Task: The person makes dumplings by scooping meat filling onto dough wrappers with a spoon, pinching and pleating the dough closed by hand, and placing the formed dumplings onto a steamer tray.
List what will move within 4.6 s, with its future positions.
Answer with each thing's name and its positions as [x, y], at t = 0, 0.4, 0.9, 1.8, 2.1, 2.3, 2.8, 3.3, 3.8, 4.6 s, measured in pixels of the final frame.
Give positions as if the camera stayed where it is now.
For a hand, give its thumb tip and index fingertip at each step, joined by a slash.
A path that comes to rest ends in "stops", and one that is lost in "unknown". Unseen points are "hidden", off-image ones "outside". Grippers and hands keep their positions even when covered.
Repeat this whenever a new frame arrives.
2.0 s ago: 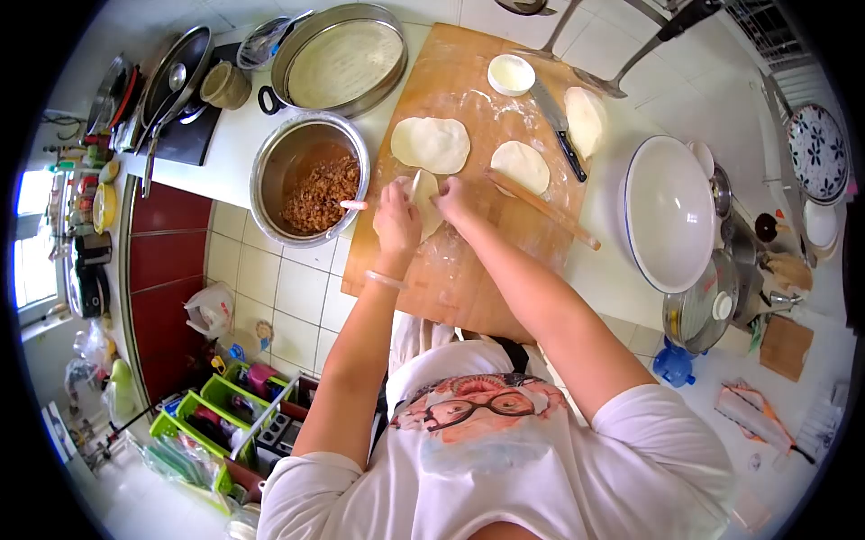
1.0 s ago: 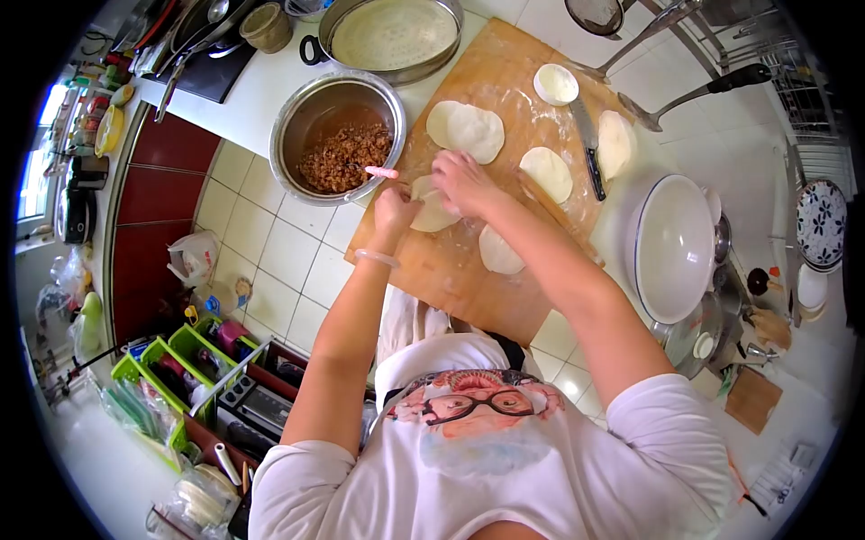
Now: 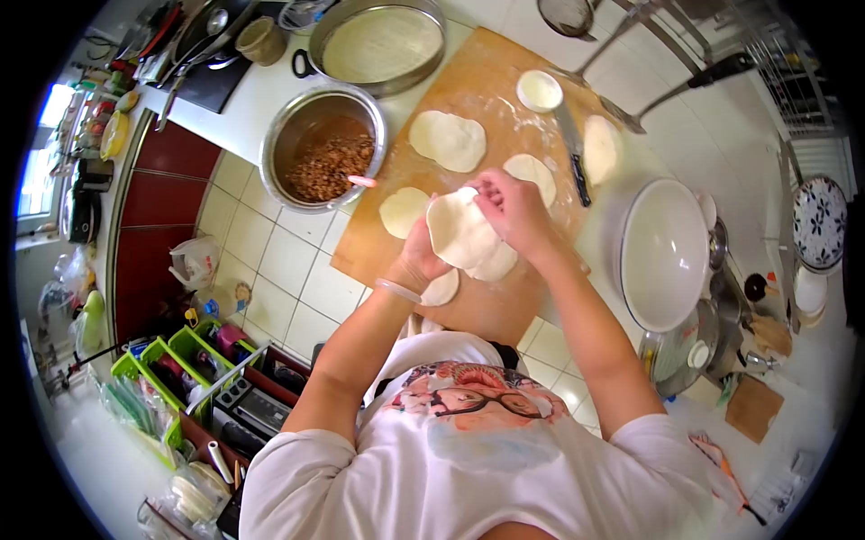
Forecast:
metal spoon with pink handle: [357, 180] [357, 181] [355, 154] [332, 176] [329, 161] [327, 156] [321, 156] [364, 166] [358, 154] [315, 157]
round dough wrapper: [462, 229] [281, 186] [253, 185] [246, 184] [264, 163] [290, 151] [284, 148] [262, 171] [267, 165] [279, 139]
left hand: [435, 191]/[477, 187] [261, 169]/[284, 154] [237, 176]/[251, 160] [230, 175]/[241, 160] [248, 152]/[261, 137] [275, 133]/[291, 121] [266, 133]/[282, 119] [246, 160]/[257, 144] [251, 151]/[264, 137] [265, 122]/[279, 107]
right hand: [474, 197]/[474, 184] [361, 183]/[365, 175] [330, 149]/[353, 158] [330, 170]/[328, 183] [327, 157]/[323, 171] [317, 159]/[321, 158] [312, 156]/[315, 158] [357, 158]/[375, 168] [363, 152]/[359, 167] [318, 170]/[315, 160]

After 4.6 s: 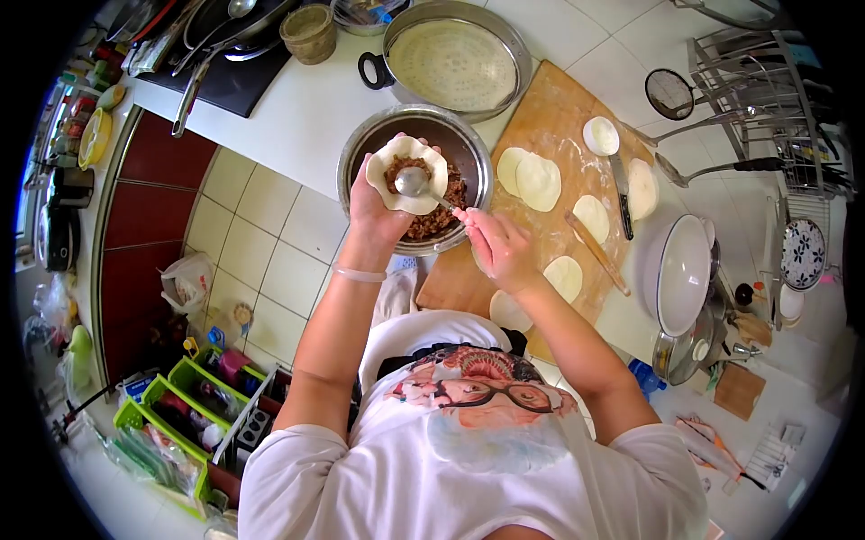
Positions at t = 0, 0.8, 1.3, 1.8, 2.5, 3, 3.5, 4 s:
metal spoon with pink handle: [443, 201] [450, 221] [462, 194] [439, 190] [466, 217] stops
round dough wrapper: [407, 175] [355, 187] [374, 185] [398, 186] [413, 216] [453, 245] [457, 242] [462, 228]
left hand: [383, 151]/[408, 136] [332, 171]/[350, 154] [350, 166]/[370, 152] [374, 162]/[398, 148] [393, 180]/[425, 179] [449, 205]/[473, 213] [445, 208]/[476, 215] [450, 188]/[485, 201]
right hand: [470, 224]/[470, 212] [462, 218]/[460, 219] [495, 206]/[485, 206] [474, 206]/[464, 200] [454, 193]/[453, 184] [462, 217]/[462, 211] [473, 224]/[471, 215] [488, 203]/[483, 187]

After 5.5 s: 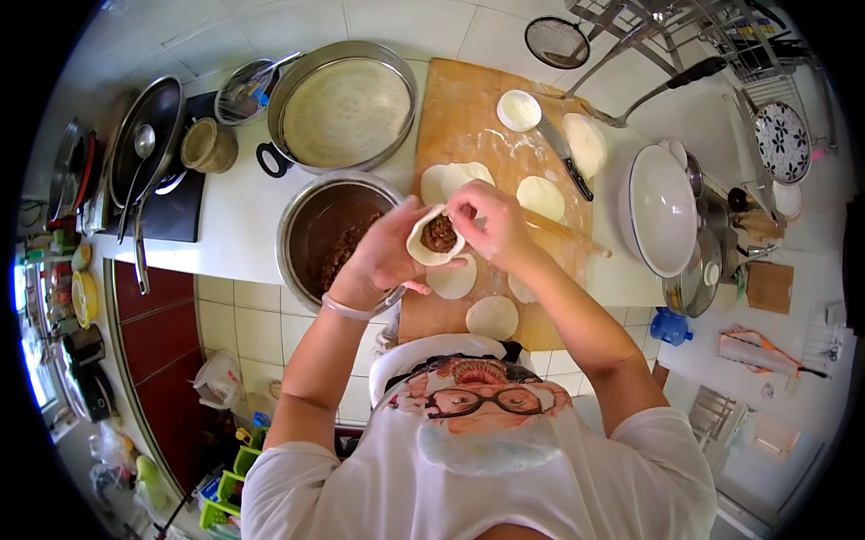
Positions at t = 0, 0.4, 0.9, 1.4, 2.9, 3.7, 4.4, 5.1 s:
round dough wrapper: [437, 235] [437, 234] [434, 236] [435, 251] [450, 238] [454, 245] [457, 234] [455, 237]
left hand: [427, 213]/[461, 224] [426, 209]/[448, 205] [425, 211]/[456, 211] [427, 220]/[448, 218] [444, 208]/[462, 205] [455, 213]/[472, 211] [441, 209]/[468, 204] [434, 207]/[464, 202]
right hand: [452, 220]/[451, 212] [454, 227]/[449, 220] [456, 230]/[451, 218] [447, 247]/[443, 240] [465, 236]/[462, 232] [472, 243]/[469, 236] [462, 240]/[466, 227] [466, 235]/[465, 221]

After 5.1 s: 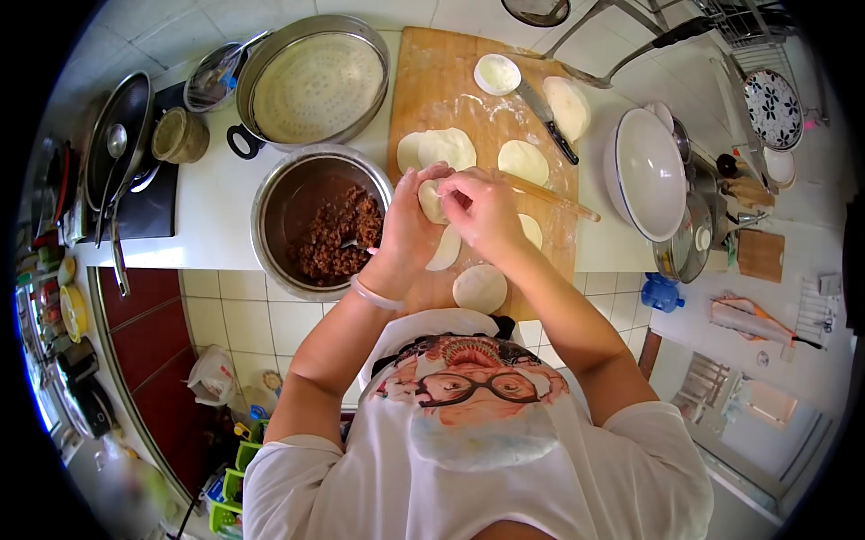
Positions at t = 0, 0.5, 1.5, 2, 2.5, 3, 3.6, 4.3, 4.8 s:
round dough wrapper: [434, 201] [434, 204] [438, 204] [445, 194] [448, 192] [495, 137] [487, 105] [418, 78] [321, 124]
left hand: [409, 171]/[442, 165] [413, 169]/[449, 168] [424, 165]/[458, 169] [422, 162]/[453, 162] [430, 161]/[462, 163] [466, 114]/[484, 124] [415, 164]/[431, 164] [398, 173]/[417, 171] [370, 186]/[383, 183]
right hand: [446, 199]/[443, 183] [446, 208]/[444, 198] [459, 213]/[457, 207] [451, 218]/[449, 177] [458, 201]/[456, 181] [490, 145]/[489, 121] [485, 118]/[484, 90] [408, 84]/[407, 75] [321, 137]/[317, 119]

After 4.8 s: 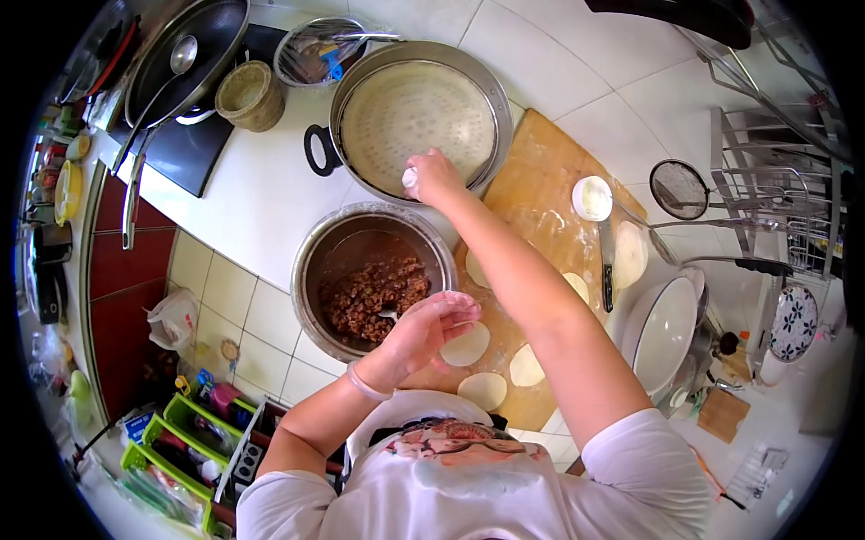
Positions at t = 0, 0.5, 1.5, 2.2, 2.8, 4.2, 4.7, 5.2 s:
metal spoon with pink handle: [391, 316] [391, 316] [391, 316] [391, 316] [406, 318] [416, 328] [413, 304] [406, 322]
round dough wrapper: [515, 266] [515, 266] [515, 271] [502, 313] [312, 283] [296, 302] [370, 324] [367, 329]
left hand: [451, 301]/[465, 302] [451, 291]/[467, 295] [462, 311]/[463, 312] [470, 260]/[493, 257] [292, 249]/[321, 234] [274, 281]/[301, 262] [352, 282]/[381, 272] [348, 284]/[373, 270]
right hand: [406, 192]/[409, 169] [457, 151]/[464, 150] [526, 255]/[533, 239] [534, 294]/[527, 272] [417, 339]/[426, 336] [431, 344]/[425, 342] [437, 350]/[428, 333] [435, 371]/[428, 357]

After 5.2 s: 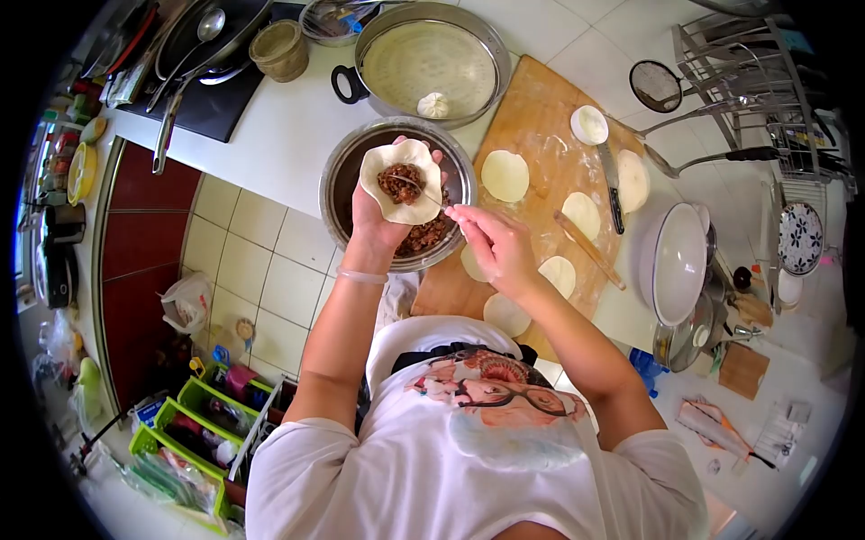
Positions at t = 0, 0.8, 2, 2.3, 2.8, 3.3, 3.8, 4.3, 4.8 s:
metal spoon with pink handle: [434, 200] [413, 236] [431, 201] [436, 193] [423, 236] [412, 233] [419, 221] [395, 244] [416, 245]
round dough wrapper: [401, 182] [324, 191] [396, 187] [357, 191] [334, 197] [330, 195] stops
left hand: [382, 153]/[405, 138] [301, 173]/[316, 155] [378, 158]/[400, 143] [338, 166]/[357, 151] [312, 178]/[329, 160] [307, 177]/[324, 158] stops
right hand: [467, 222]/[458, 210] [417, 231]/[420, 236] [459, 221]/[451, 210] [467, 206]/[457, 199] [440, 235]/[439, 244] [423, 232]/[422, 239] [444, 229]/[435, 231] [405, 242]/[402, 243] [426, 243]/[423, 245]

